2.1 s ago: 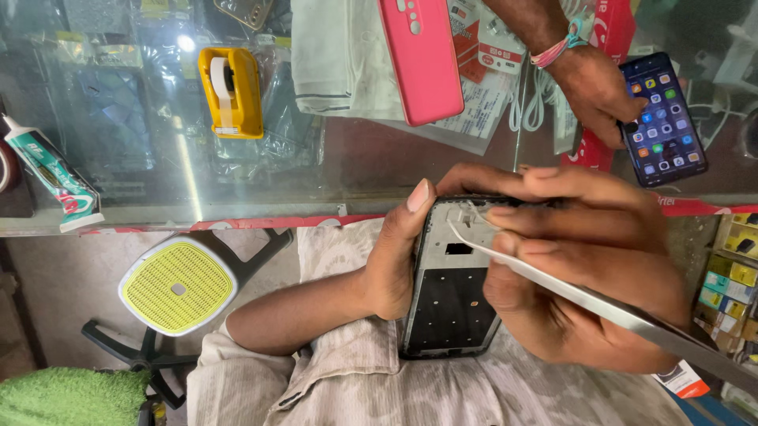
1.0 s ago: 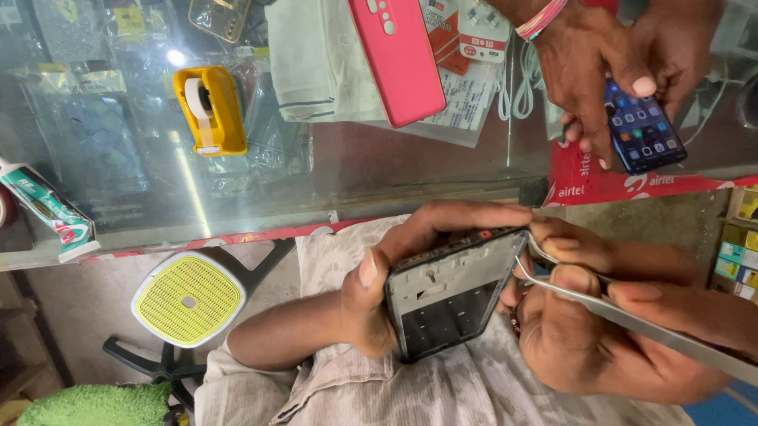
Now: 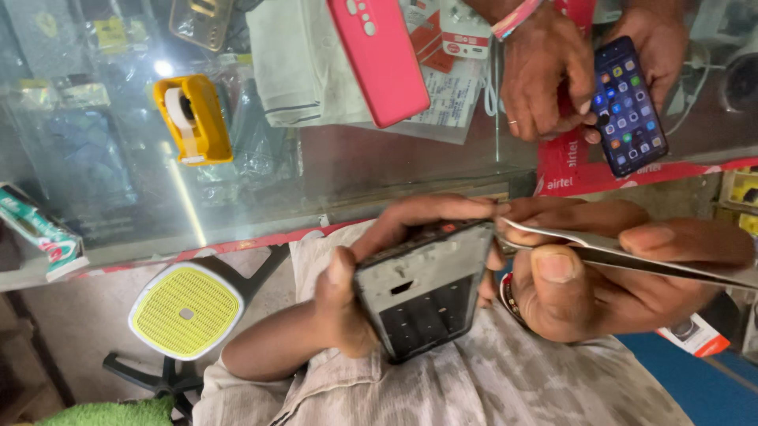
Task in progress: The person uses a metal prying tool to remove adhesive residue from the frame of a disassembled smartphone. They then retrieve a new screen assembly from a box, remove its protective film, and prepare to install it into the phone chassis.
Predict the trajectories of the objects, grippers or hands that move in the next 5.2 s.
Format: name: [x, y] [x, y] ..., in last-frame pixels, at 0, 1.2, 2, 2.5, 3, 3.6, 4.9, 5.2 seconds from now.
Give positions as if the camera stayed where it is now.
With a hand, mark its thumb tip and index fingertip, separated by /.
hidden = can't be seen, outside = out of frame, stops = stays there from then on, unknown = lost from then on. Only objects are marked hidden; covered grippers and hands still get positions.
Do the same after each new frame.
disassembled smartphone chassis: [425, 290] [354, 215] [273, 234] [272, 234] [275, 233] [282, 236] [303, 243] [301, 244]
curved metal tweezers: [634, 258] [628, 188] [519, 85] [473, 66] [488, 33] [496, 29] [496, 32] [490, 33]
blue smartphone with lit screen: [628, 106] [523, 170] [410, 90] [375, 88] [379, 66] [383, 64] [375, 64] [375, 59]
left hand: [320, 243]/[463, 205] [241, 172]/[341, 122] [148, 212]/[236, 151] [150, 210]/[237, 139] [158, 207]/[245, 145] [167, 209]/[255, 145] [185, 212]/[271, 143] [183, 215]/[268, 144]
right hand: [566, 255]/[583, 215] [560, 203]/[596, 209] [463, 117]/[492, 113] [430, 93]/[461, 87] [435, 78]/[467, 72] [439, 73]/[472, 68] [435, 68]/[470, 69] [432, 57]/[469, 60]

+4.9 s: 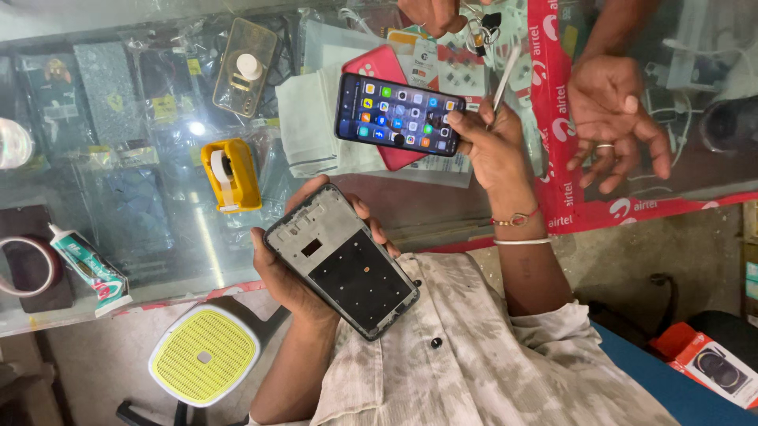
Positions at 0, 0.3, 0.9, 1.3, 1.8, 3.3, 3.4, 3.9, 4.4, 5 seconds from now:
disassembled smartphone chassis: [342, 260] [341, 261] [346, 260] [347, 260] [344, 257] [369, 282] [371, 280] [375, 280] [364, 278] [359, 276]
curved metal tweezers: [502, 85] [497, 87] [498, 78] [488, 92] [504, 73] [447, 269] [449, 278] [452, 274] [482, 235] [501, 213]
blue smartphone with lit screen: [400, 115] [400, 110] [402, 119] [399, 123] [399, 103] [486, 168] stops
left hand: [249, 232]/[318, 176] [247, 234]/[316, 177] [254, 234]/[321, 177] [256, 232]/[323, 176] [254, 230]/[320, 174] [280, 240]/[363, 200] [282, 243]/[366, 206] [288, 242]/[378, 212] [280, 241]/[370, 202] [275, 226]/[360, 187]
right hand: [452, 116]/[482, 115] [449, 107]/[480, 109] [451, 106]/[484, 109] [444, 108]/[478, 112] [453, 102]/[483, 111] [398, 252]/[405, 226] [398, 257]/[402, 229] [391, 256]/[408, 231] [419, 225]/[435, 204] [450, 230]/[442, 214]

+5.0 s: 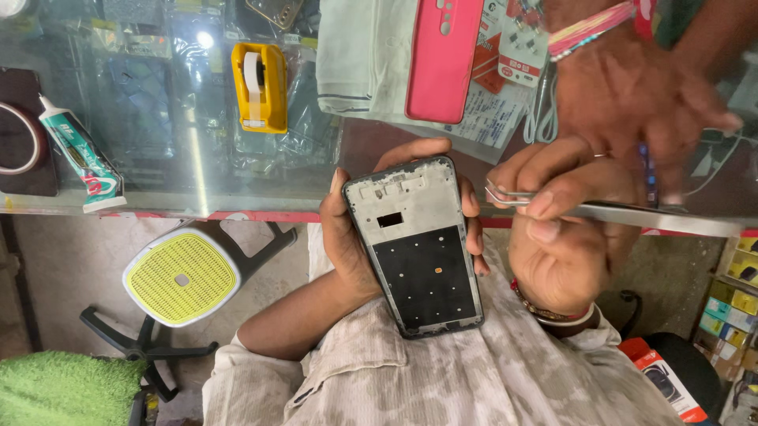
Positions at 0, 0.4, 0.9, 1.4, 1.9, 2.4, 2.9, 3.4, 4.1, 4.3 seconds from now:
disassembled smartphone chassis: [415, 246] [416, 247] [426, 260] [430, 266] [438, 264] [437, 266] [436, 263] [436, 262] [440, 256] [438, 254]
curved metal tweezers: [622, 214] [559, 215] [546, 215] [621, 216] [573, 236] [584, 236] [606, 217] [589, 223] [591, 234] [593, 235]
left hand: [329, 170]/[436, 146] [329, 174]/[440, 149] [344, 174]/[460, 165] [342, 187]/[468, 180] [363, 181]/[475, 184] [370, 186]/[479, 183] [356, 189]/[471, 177] [355, 190]/[471, 177] [359, 199]/[473, 178] [361, 198]/[472, 175]
right hand: [544, 218]/[542, 199] [520, 226]/[512, 186] [500, 199]/[512, 181] [565, 207]/[592, 181] [499, 233]/[523, 206] [502, 219]/[532, 191] [559, 213]/[583, 184] [524, 210]/[558, 190] [523, 214]/[561, 198] [526, 210]/[566, 198]

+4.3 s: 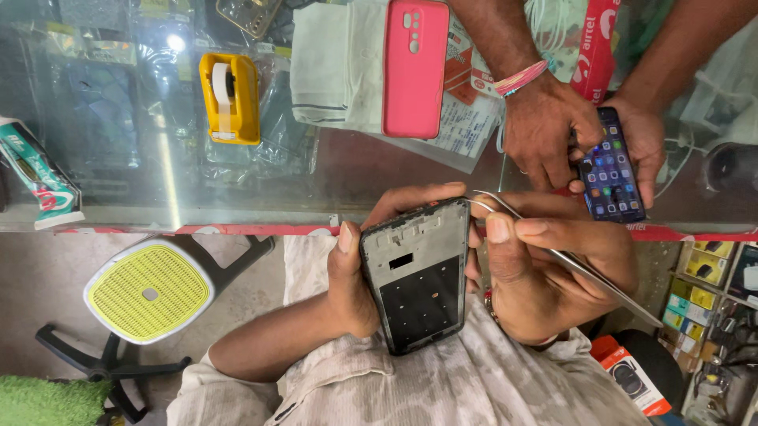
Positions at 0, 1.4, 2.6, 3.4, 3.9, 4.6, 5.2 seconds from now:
disassembled smartphone chassis: [416, 275] [394, 271] [372, 132] [410, 91] [400, 84] hidden hidden
curved metal tweezers: [568, 260] [549, 308] [449, 176] [454, 157] [432, 161] hidden hidden
left hand: [335, 219]/[450, 192] [308, 196]/[417, 192] [321, 154]/[305, 77] [394, 158]/[355, 101] [408, 145]/[353, 96] [646, 308]/[668, 292] [516, 305]/[506, 295]
right hand: [503, 230]/[542, 219] [555, 320]/[536, 263] [438, 175]/[458, 190] [437, 172]/[466, 180] [476, 222]/[482, 200] [596, 384]/[591, 385] outside

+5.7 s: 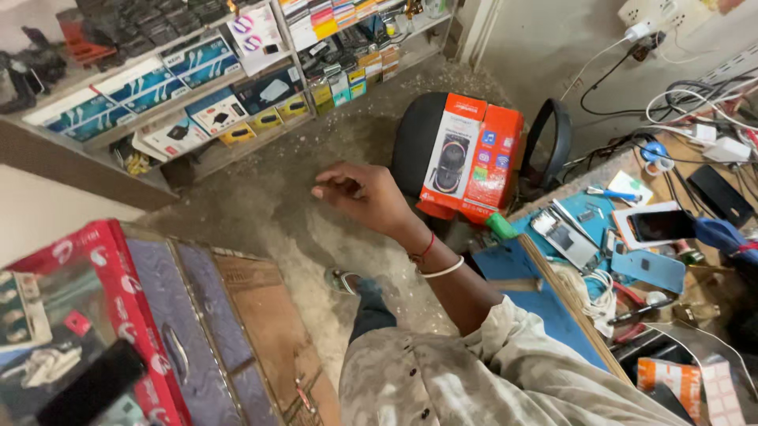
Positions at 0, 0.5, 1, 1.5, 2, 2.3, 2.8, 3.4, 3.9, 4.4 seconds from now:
orange and white combo box: hidden hidden outside [416, 15] [364, 67] [412, 196] [406, 318] [307, 382] outside outside
left hand: [310, 361]/[311, 360] [287, 319]/[282, 319] [361, 301]/[360, 304] [365, 294]/[366, 298] [419, 335]/[421, 333] [453, 348]/[451, 344] [417, 377]/[380, 362] [352, 410]/[336, 418] outside outside
right hand: [313, 190]/[315, 175] [405, 141]/[406, 133] [417, 6]/outside [394, 15]/outside [387, 76]/[388, 36] [447, 183]/[406, 154] [438, 286]/[364, 282] [285, 354]/[223, 402] outside outside

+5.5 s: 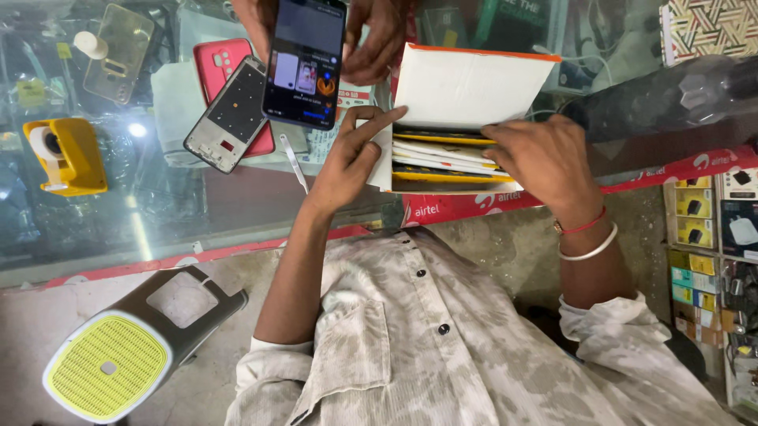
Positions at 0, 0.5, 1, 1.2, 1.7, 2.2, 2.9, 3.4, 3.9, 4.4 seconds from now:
yellow printed packet: [448, 136] [485, 97] [618, 81] [547, 101] [520, 86] stops
white printed packet: [441, 149] [441, 149] [441, 149] [441, 149] [429, 143] [430, 136] stops
left hand: [373, 152]/[401, 113] [368, 154]/[391, 110] [388, 158]/[394, 118] [392, 161]/[391, 112] [392, 154]/[371, 108] [391, 157]/[341, 108] stops
right hand: [487, 151]/[489, 136] [532, 115]/[535, 105] [624, 123]/[631, 116] [569, 123]/[571, 118] [484, 156]/[485, 150] [464, 134]/[467, 126] [452, 164]/[468, 143] [458, 138]/[468, 134] [465, 146]/[475, 136] [456, 162]/[470, 151]

